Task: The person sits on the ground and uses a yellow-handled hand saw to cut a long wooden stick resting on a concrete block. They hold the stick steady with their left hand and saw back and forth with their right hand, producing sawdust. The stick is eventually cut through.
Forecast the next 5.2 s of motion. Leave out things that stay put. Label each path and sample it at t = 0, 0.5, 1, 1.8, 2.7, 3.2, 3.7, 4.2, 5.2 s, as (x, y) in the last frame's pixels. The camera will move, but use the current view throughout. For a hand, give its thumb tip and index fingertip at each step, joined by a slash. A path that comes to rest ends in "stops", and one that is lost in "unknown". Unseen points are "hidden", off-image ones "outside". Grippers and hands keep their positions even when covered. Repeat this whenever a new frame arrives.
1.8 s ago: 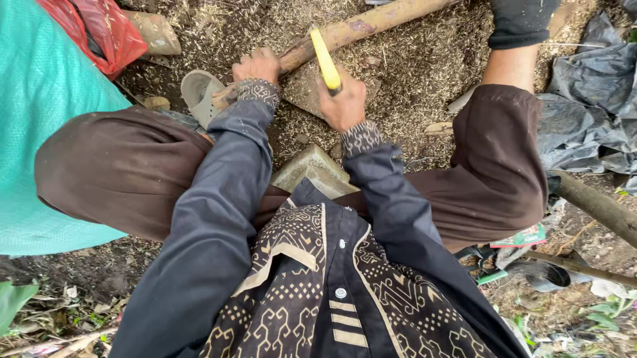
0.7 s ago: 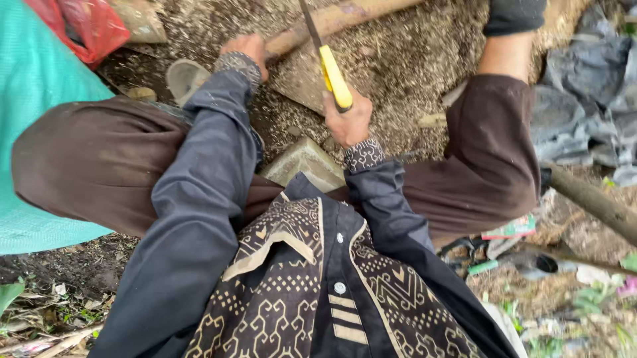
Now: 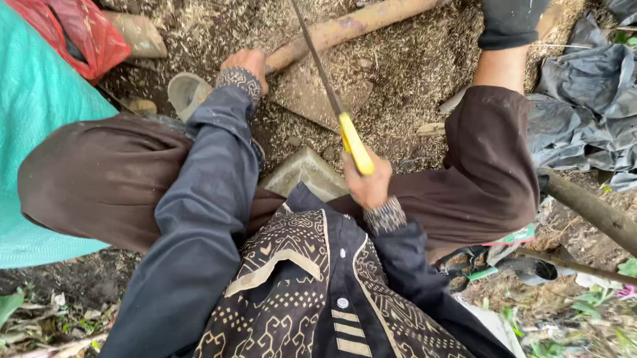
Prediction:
yellow-handled hand saw: (342, 115) (328, 79) (321, 47) (340, 98) (329, 82) (321, 60) (320, 51) (309, 26) (319, 36)
right hand: (344, 149)/(349, 142) (330, 121)/(336, 116) (326, 95)/(332, 91) (342, 129)/(343, 121) (333, 125)/(338, 123) (326, 111)/(331, 109) (326, 102)/(330, 97) (319, 81)/(325, 84) (325, 86)/(328, 86)

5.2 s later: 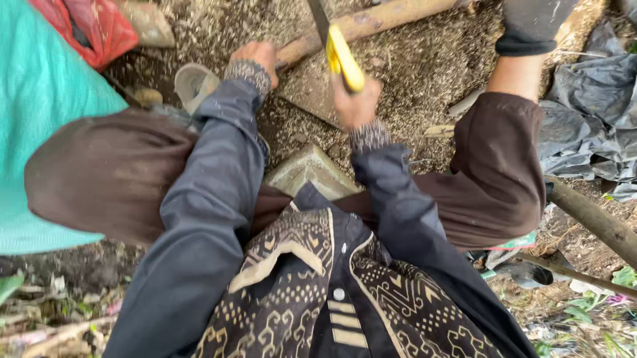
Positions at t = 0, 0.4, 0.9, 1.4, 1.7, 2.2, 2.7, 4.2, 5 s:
yellow-handled hand saw: (331, 31) (351, 104) (356, 129) (355, 119) (338, 52) (337, 57) (338, 59) (336, 54) (352, 52)
long wooden stick: (341, 31) (339, 34) (333, 32) (338, 31) (336, 30) (334, 30) (337, 31) (329, 24) (333, 28)
left hand: (268, 81)/(265, 64) (270, 80)/(265, 65) (267, 79)/(263, 64) (269, 80)/(265, 64) (265, 76)/(263, 60) (268, 76)/(264, 57) (266, 78)/(263, 60) (269, 38)/(262, 14) (284, 66)/(270, 52)
right hand: (336, 83)/(337, 83) (351, 131)/(353, 126) (353, 153)/(356, 146) (353, 144)/(357, 134) (343, 97)/(344, 96) (342, 104)/(344, 103) (341, 105)/(344, 102) (338, 91)/(342, 82) (345, 82)/(354, 76)

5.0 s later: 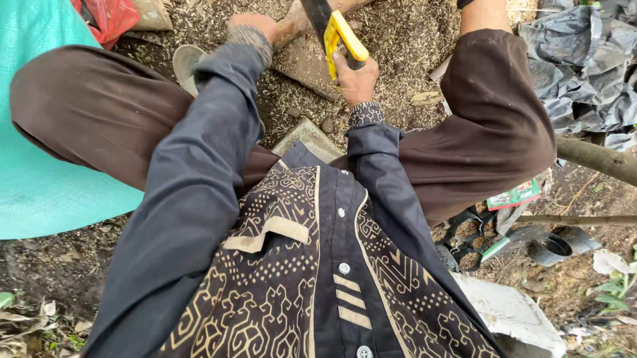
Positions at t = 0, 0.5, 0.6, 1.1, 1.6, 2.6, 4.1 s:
yellow-handled hand saw: (331, 19) (315, 21) (330, 52) (320, 44) (319, 31) (313, 23) (306, 2)
long wooden stick: (314, 12) (316, 15) (316, 20) (316, 27) (314, 28) (314, 24) (295, 14)
left hand: (273, 50)/(260, 40) (262, 50)/(253, 33) (262, 57)/(252, 40) (258, 63)/(250, 46) (261, 61)/(254, 46) (260, 56)/(255, 43) (238, 57)/(207, 33)
right hand: (329, 48)/(336, 43) (322, 66)/(327, 61) (336, 88)/(340, 81) (328, 87)/(332, 81) (330, 74)/(333, 77) (327, 67)/(329, 64) (309, 37)/(315, 38)

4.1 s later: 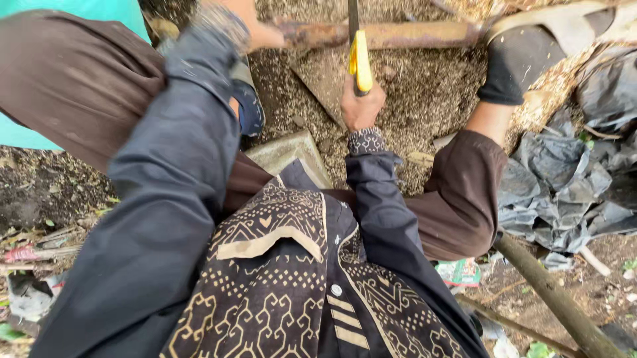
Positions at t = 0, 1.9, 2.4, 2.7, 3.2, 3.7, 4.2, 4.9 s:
yellow-handled hand saw: (358, 34) (359, 44) (366, 72) (363, 100) (362, 107) (359, 57) (356, 39) (361, 71)
left hand: (271, 50)/(250, 13) (260, 41)/(255, 35) (258, 43)/(254, 30) (257, 38)/(253, 25) (259, 50)/(252, 37) (258, 50)/(252, 35) (258, 51)/(250, 41) (253, 56)/(247, 43)
right hand: (346, 67)/(352, 69) (350, 88)/(353, 94) (359, 110)/(362, 111) (355, 137)/(359, 137) (350, 147)/(352, 147) (351, 90)/(355, 87) (350, 79)/(352, 86) (351, 116)/(352, 121)

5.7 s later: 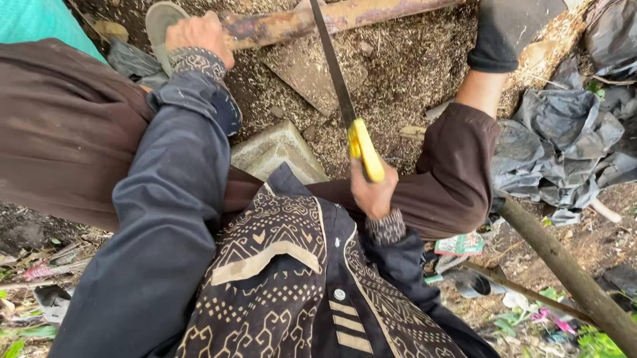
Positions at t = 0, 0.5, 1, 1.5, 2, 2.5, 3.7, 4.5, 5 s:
yellow-handled hand saw: (355, 121) (349, 109) (340, 90) (336, 44) (329, 9) (332, 9) outside (342, 106) (332, 39)
left hand: (217, 48)/(207, 34) (220, 41)/(214, 31) (216, 39)/(209, 29) (223, 38)/(215, 22) (217, 35)/(210, 23) (216, 39)/(209, 24) (218, 40)/(212, 31) (222, 40)/(212, 25) (221, 41)/(211, 30)
right hand: (353, 156)/(356, 150) (344, 135)/(347, 131) (335, 124)/(338, 121) (330, 93)/(335, 97) (326, 58)/(330, 64) (330, 55)/(332, 56) (317, 30)/(320, 36) (338, 144)/(343, 136) (325, 86)/(330, 87)

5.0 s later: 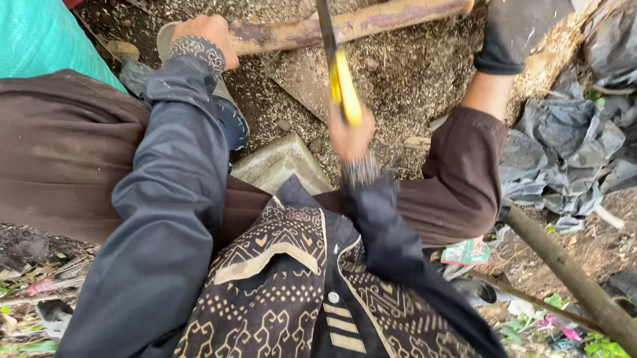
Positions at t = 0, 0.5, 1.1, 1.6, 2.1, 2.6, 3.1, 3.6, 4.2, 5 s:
yellow-handled hand saw: (337, 54) (341, 65) (340, 64) (335, 117) (344, 140) (343, 138) (360, 137) (352, 115) (348, 108) (340, 75)
left hand: (226, 56)/(216, 46) (227, 51)/(219, 42) (226, 57)/(215, 42) (230, 52)/(219, 34) (227, 38)/(216, 17) (228, 43)/(217, 23) (223, 47)/(207, 31) (224, 48)/(208, 28) (225, 50)/(209, 35) (228, 54)/(213, 34)
right hand: (331, 99)/(335, 100) (338, 112)/(341, 113) (338, 107)/(340, 100) (334, 150)/(338, 150) (338, 177)/(341, 176) (341, 172)/(345, 167) (354, 174)/(357, 170) (347, 152)/(350, 151) (342, 146)/(348, 144) (335, 125)/(337, 127)

